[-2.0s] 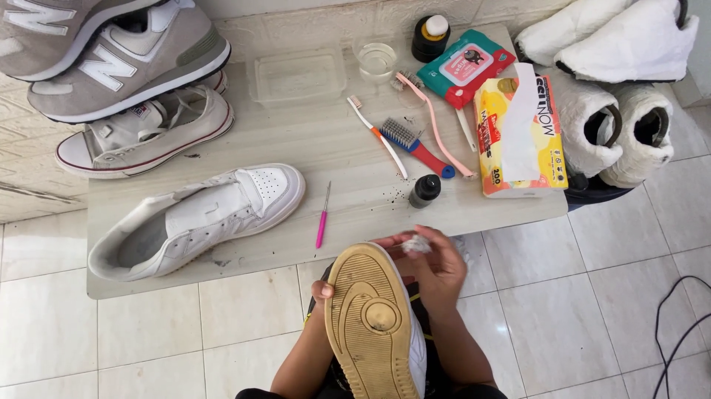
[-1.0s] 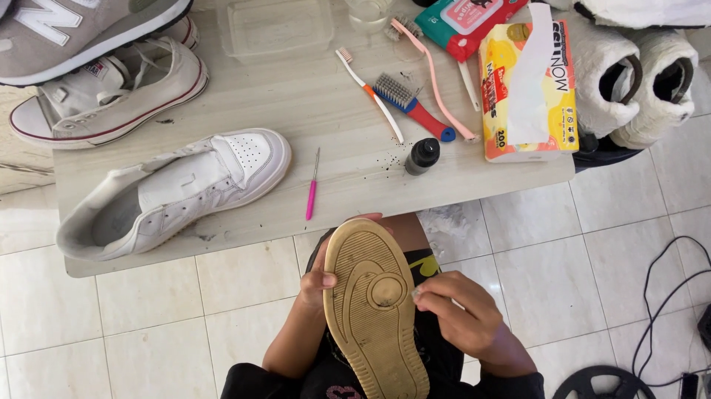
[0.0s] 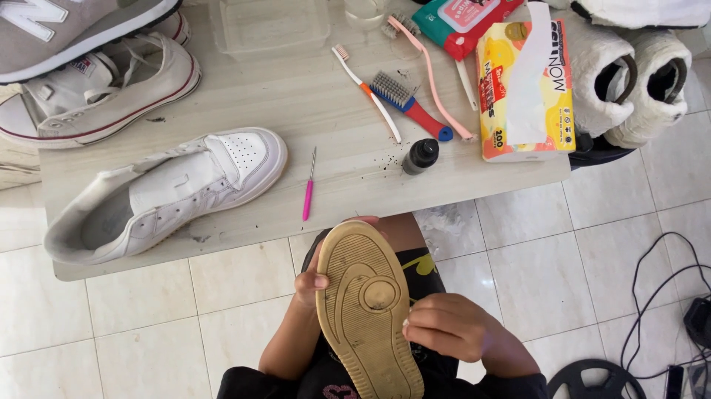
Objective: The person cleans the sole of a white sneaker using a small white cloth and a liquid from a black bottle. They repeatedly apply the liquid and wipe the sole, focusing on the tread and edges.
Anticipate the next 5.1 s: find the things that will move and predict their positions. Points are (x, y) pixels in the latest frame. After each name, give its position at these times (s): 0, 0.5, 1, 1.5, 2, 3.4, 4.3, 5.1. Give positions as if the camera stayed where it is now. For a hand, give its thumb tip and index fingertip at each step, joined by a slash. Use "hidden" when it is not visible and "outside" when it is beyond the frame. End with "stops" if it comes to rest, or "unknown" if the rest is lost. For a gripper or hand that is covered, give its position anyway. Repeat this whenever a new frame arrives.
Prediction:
white sneaker with tan sole: (368, 310) (367, 309) (368, 306) (371, 307) (372, 301) (372, 300) (367, 279) (366, 279)
small white cloth: (407, 325) (402, 321) (405, 294) (399, 291) (399, 284) (399, 278) (399, 264) (354, 290)
left hand: (327, 277)/(359, 209) (327, 276)/(353, 206) (326, 278)/(347, 207) (329, 280)/(346, 207) (331, 277)/(345, 204) (331, 297)/(332, 216) (347, 316)/(320, 275) (340, 328)/(317, 295)
right hand: (402, 327)/(405, 328) (404, 325)/(401, 322) (408, 289)/(407, 288) (405, 299)/(400, 299) (407, 285)/(404, 291) (403, 277)/(403, 286) (406, 257)/(401, 263) (364, 286)/(355, 295)

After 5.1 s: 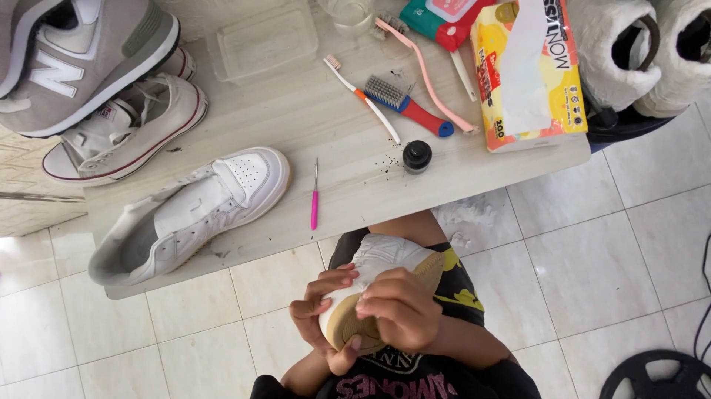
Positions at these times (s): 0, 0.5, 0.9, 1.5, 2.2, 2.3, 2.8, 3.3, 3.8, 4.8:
white sneaker with tan sole: (375, 288) (377, 284) (377, 282) (377, 285) (369, 293) (376, 287) (367, 294) (367, 296) (373, 303) (397, 299)
small white cloth: (361, 300) (358, 296) (352, 304) (349, 302) (375, 287) (357, 295) (385, 279) (390, 280) (417, 241) (395, 211)
left hand: (354, 337)/(327, 307) (360, 341)/(337, 307) (358, 338)/(335, 304) (355, 342)/(338, 302) (362, 326)/(338, 295) (361, 329)/(339, 298) (359, 326)/(334, 295) (362, 325)/(338, 294) (340, 302)/(336, 255) (360, 291)/(401, 222)
right hand: (370, 297)/(363, 305) (370, 310)/(361, 314) (369, 314)/(354, 319) (364, 343)/(346, 327) (378, 290)/(369, 297) (361, 311)/(351, 315) (401, 278)/(380, 287) (389, 279)/(381, 290) (419, 242)/(421, 240) (403, 162)/(442, 120)

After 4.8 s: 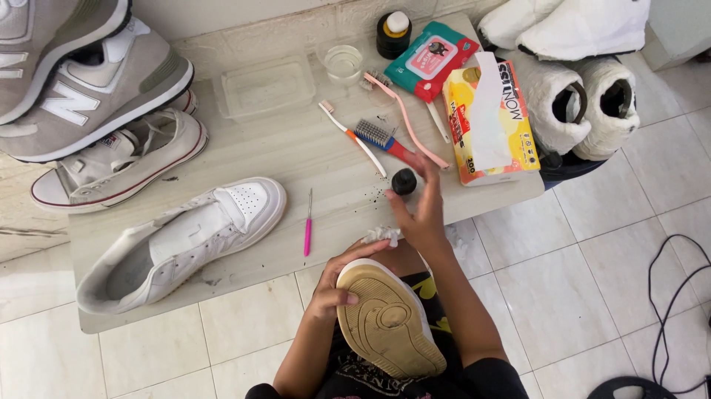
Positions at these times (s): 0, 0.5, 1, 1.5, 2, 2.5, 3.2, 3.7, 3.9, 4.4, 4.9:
small white cloth: (383, 236) (382, 237) (385, 237) (389, 235) (391, 236) (389, 234) (386, 236) (386, 241) (389, 240) (397, 252) (418, 271)
small black bottle: (403, 183) (410, 248) (412, 247) (413, 246) (415, 247) (414, 246) (412, 245) (408, 182) stops
left hand: (353, 313)/(389, 246) (358, 308)/(389, 246) (365, 305)/(397, 246) (366, 303)/(399, 244) (366, 304)/(400, 245) (364, 303)/(399, 244) (358, 304)/(393, 244) (354, 305)/(389, 248) (355, 313)/(391, 253) (357, 313)/(395, 263) (358, 308)/(385, 257)
right hand: (390, 192)/(423, 156) (402, 248)/(394, 228) (405, 245)/(400, 227) (404, 246)/(404, 231) (405, 244)/(406, 229) (404, 243)/(405, 231) (403, 242)/(405, 235) (395, 190)/(428, 165) (394, 192)/(431, 162) (403, 270)/(401, 241) (412, 274)/(417, 274)

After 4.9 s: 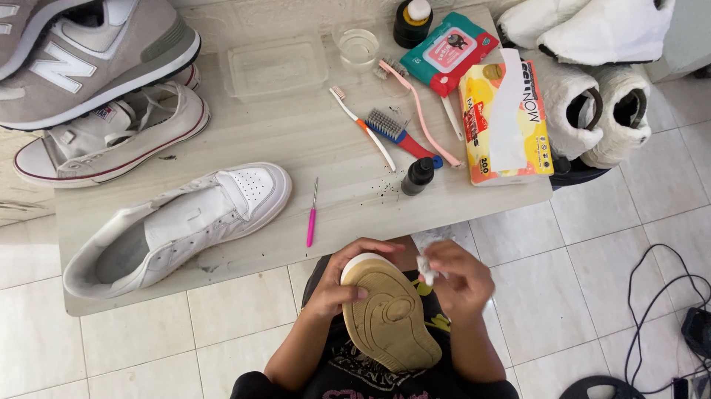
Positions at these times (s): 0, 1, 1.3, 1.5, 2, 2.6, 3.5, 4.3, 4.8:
small white cloth: (425, 268) (387, 277) (380, 287) (357, 305) (380, 289) (390, 277) (391, 278) (392, 279) (369, 295)
left hand: (364, 303)/(393, 252) (360, 264)/(388, 267) (362, 265)/(392, 268) (363, 264)/(395, 269) (362, 262)/(393, 268) stops
right hand: (419, 271)/(425, 271) (384, 285)/(385, 282) (380, 296)/(376, 292) (368, 319)/(363, 307) (381, 307)/(374, 295) (396, 282)/(390, 281) (398, 277)/(394, 279) (394, 276)/(391, 279) (379, 295)/(373, 292)

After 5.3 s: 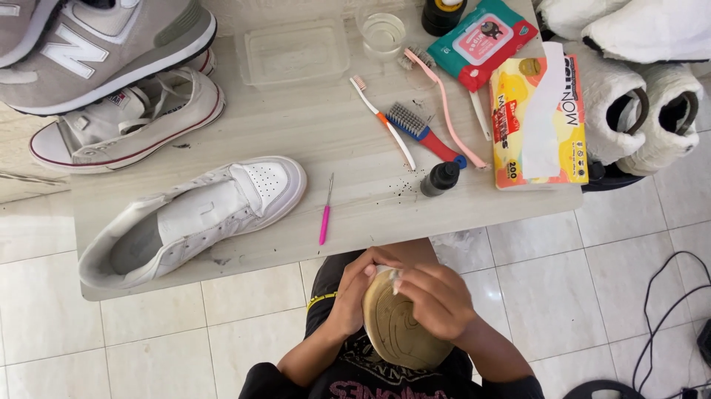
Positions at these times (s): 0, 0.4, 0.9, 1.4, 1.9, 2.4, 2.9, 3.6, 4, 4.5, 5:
small white cloth: (396, 280) (382, 301) (389, 297) (397, 291) (407, 285) (416, 279) (404, 283) (389, 288) (429, 249) (396, 249) (391, 242)
small black bottle: (440, 180) (440, 180) (440, 180) (440, 180) (440, 180) (440, 180) (440, 180) (440, 180) (440, 180) (440, 180) (439, 217)
left hand: (372, 266)/(401, 269) (376, 267)/(406, 271) (380, 268)/(406, 276) (381, 270)/(410, 275) (382, 270)/(407, 278) (382, 259)/(410, 267) (395, 246)/(415, 259) (395, 243)/(415, 254) (383, 249)/(416, 246) (395, 257)/(390, 247) (390, 252)/(384, 246)
right hand: (395, 289)/(390, 287) (380, 308)/(376, 304) (378, 303)/(386, 303) (376, 312)/(381, 308) (417, 271)/(409, 286) (435, 274)/(420, 281) (384, 321)/(383, 316) (386, 301)/(389, 295) (432, 245)/(433, 241) (407, 240)/(403, 232) (428, 223)/(440, 209)

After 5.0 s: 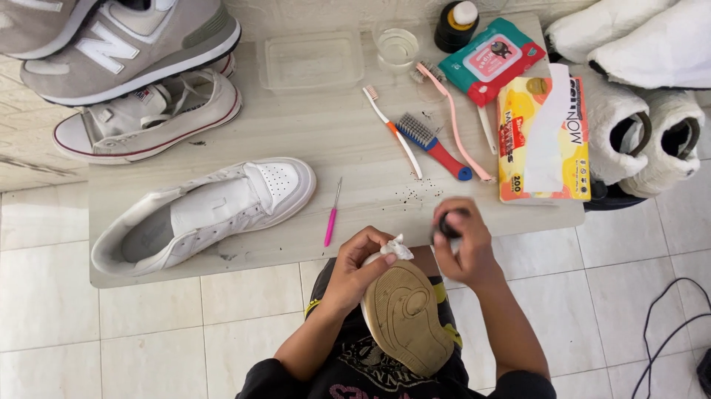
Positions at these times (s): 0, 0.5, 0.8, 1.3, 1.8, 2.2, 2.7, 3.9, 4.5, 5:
small white cloth: (398, 248) (402, 250) (402, 251) (401, 253) (400, 253) (400, 252) (406, 254) (400, 279) (388, 297) (393, 302)
small black bottle: (448, 226) (424, 254) (423, 253) hidden hidden hidden (461, 186) (453, 189) stops
left hand: (397, 258)/(391, 253) (405, 265)/(401, 259) (403, 266)/(400, 261) (403, 267)/(399, 262) (401, 267)/(397, 262) (402, 266)/(398, 260) (405, 265)/(401, 261) (392, 239)/(417, 258) (407, 232)/(419, 256) (412, 229)/(422, 254)
right hand: (435, 232)/(448, 219) (409, 270)/(399, 253) (407, 269)/(402, 253) (407, 269)/(401, 252) (407, 267)/(401, 254) (408, 266)/(400, 250) (464, 189)/(483, 171) (396, 292)/(396, 287) (383, 307)/(385, 306) (397, 315)/(395, 314)

